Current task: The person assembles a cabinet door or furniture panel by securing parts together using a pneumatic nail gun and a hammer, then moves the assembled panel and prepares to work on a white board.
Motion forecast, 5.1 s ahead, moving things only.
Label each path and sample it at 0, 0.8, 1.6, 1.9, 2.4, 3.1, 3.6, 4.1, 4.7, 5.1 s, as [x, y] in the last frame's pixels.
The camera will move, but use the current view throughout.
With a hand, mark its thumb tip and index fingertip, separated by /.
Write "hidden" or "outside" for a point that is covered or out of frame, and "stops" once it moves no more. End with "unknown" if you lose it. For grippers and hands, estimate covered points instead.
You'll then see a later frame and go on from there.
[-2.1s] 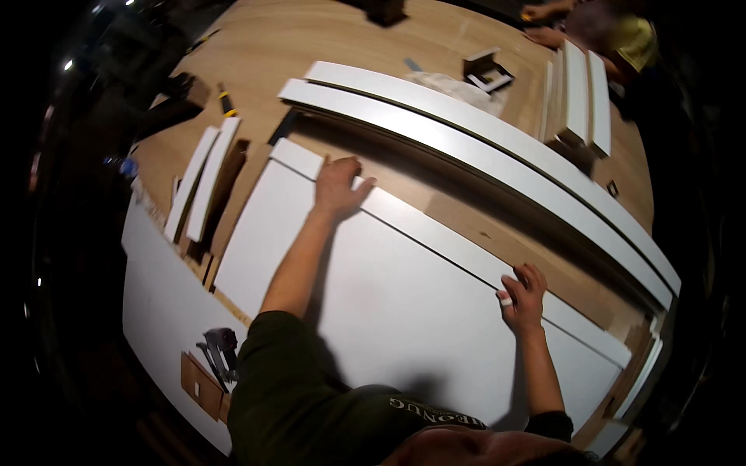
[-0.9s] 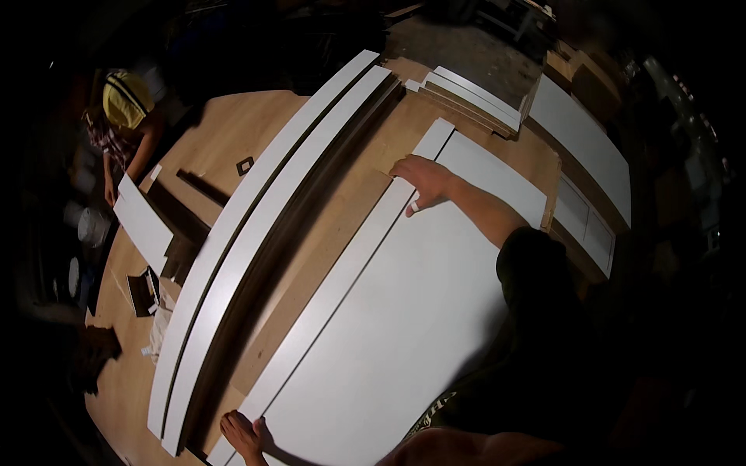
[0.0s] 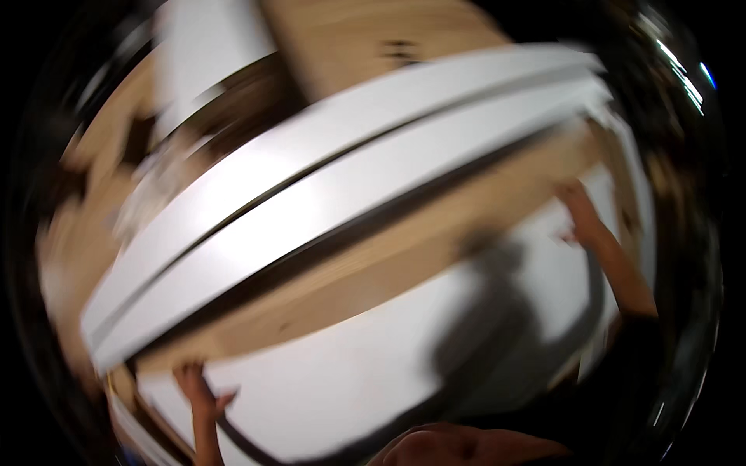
long white strip: [390, 315] [364, 327] [345, 334] [352, 336] [289, 332] [233, 378] [207, 403] [173, 413] [209, 402] [253, 377]
left hand: [237, 390]/[201, 362] [195, 368]/[190, 369] [186, 359]/[185, 373] [187, 361]/[188, 373] [181, 341]/[182, 350] [218, 420]/[212, 418] [225, 425]/[217, 422] [227, 431]/[218, 426] [230, 421]/[224, 418] [227, 414]/[223, 413]
right hand: [559, 237]/[559, 193] [554, 238]/[560, 198] [560, 242]/[565, 203] [563, 245]/[570, 207] [433, 329]/[422, 305] [189, 372]/[176, 349] [173, 380]/[157, 360] [177, 380]/[157, 362] [173, 383]/[157, 364] [195, 384]/[171, 353]

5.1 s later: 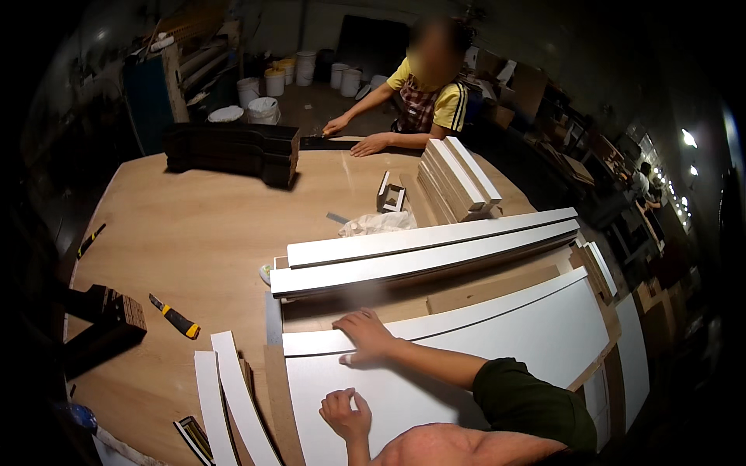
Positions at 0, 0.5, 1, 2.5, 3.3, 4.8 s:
long white strip: [441, 323] [446, 322] [430, 324] [436, 321] [419, 328] [423, 329]
gray pneumatic nail gun: outside outside outside [279, 444] [271, 371] [284, 360]
left hand: [355, 397]/[353, 394] [358, 398]/[355, 393] [365, 405]/[361, 403] outside/[286, 458] [284, 380]/[279, 380] [294, 373]/[290, 371]
right hand: [344, 357]/[337, 323] [351, 350]/[347, 329] [353, 337]/[348, 319] [339, 349]/[335, 328] [322, 351]/[322, 331] [321, 352]/[318, 333]

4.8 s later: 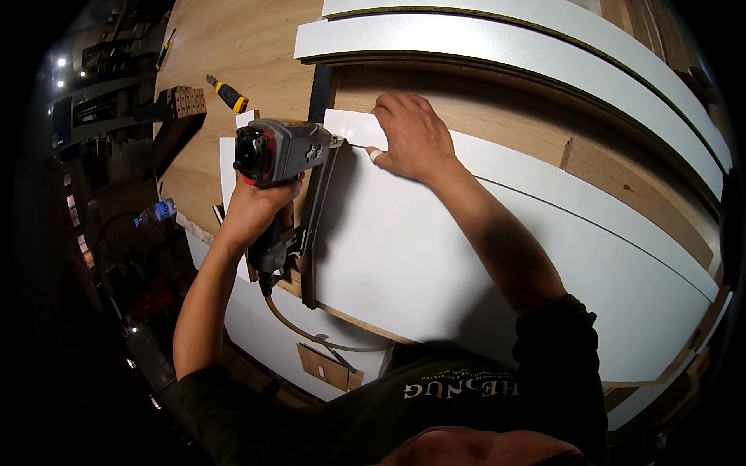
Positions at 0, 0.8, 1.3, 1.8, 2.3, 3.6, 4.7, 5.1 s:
long white strip: [539, 182] [548, 119] [548, 119] [548, 119] [682, 246] [703, 292] [639, 219] [671, 255]
gray pneumatic nail gun: [283, 167] [390, 327] [425, 333] [516, 335] [599, 355] stops
left hand: [298, 184]/[298, 177] [403, 359]/[392, 338] [439, 365]/[436, 352] [511, 376]/[506, 356] [600, 384]/[606, 365] [700, 303]/[710, 279] [702, 295]/[710, 272] [612, 379]/[623, 363]
right hand: [374, 146]/[382, 117] [504, 184]/[515, 148] [574, 202]/[584, 181] [682, 325]/[692, 325] [716, 286]/[718, 280] [709, 308]/[716, 291] [713, 296]/[721, 281] [704, 300]/[713, 283]

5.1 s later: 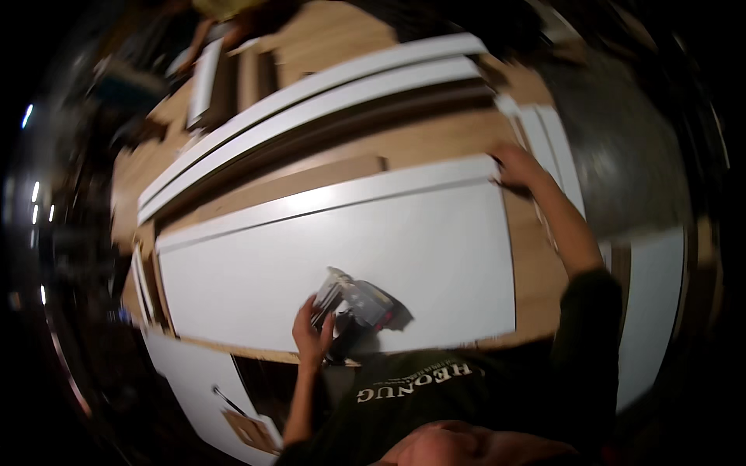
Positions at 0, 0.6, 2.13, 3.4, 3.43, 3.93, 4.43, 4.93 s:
long white strip: [326, 198] [335, 186] [314, 191] [308, 197] [302, 198] [264, 207] [284, 197] [292, 196]
gray pneumatic nail gun: [359, 308] [333, 305] [448, 151] [369, 214] [362, 217] [334, 196] [355, 179] [358, 177]
left hand: [335, 318]/[312, 295] [369, 320]/[335, 295] [465, 165]/[458, 164] [382, 234]/[372, 228] [375, 237]/[365, 231] [347, 213]/[341, 213] [367, 198]/[362, 197] [371, 195]/[366, 194]
right hand: [493, 181]/[488, 156] [485, 171]/[478, 150] [473, 152]/[473, 147] [463, 146]/[470, 131] [453, 152]/[459, 136] [404, 185]/[409, 161] [438, 178]/[444, 147] [447, 169]/[451, 145]

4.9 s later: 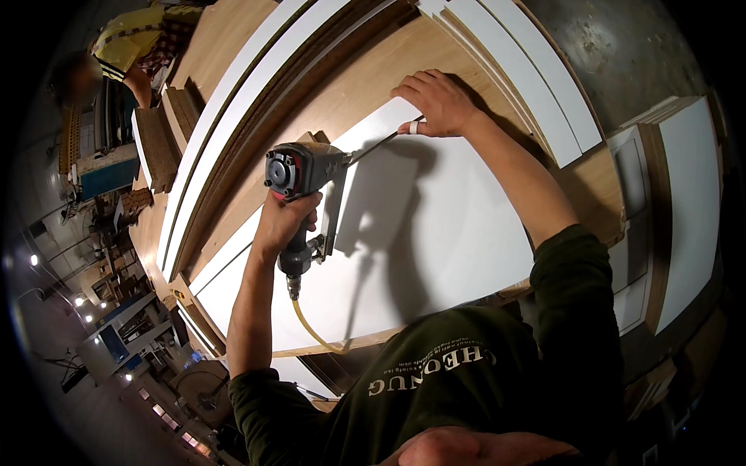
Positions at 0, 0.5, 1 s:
right hand: [403, 118]/[396, 89] [442, 83]/[418, 56] [440, 80]/[418, 58]

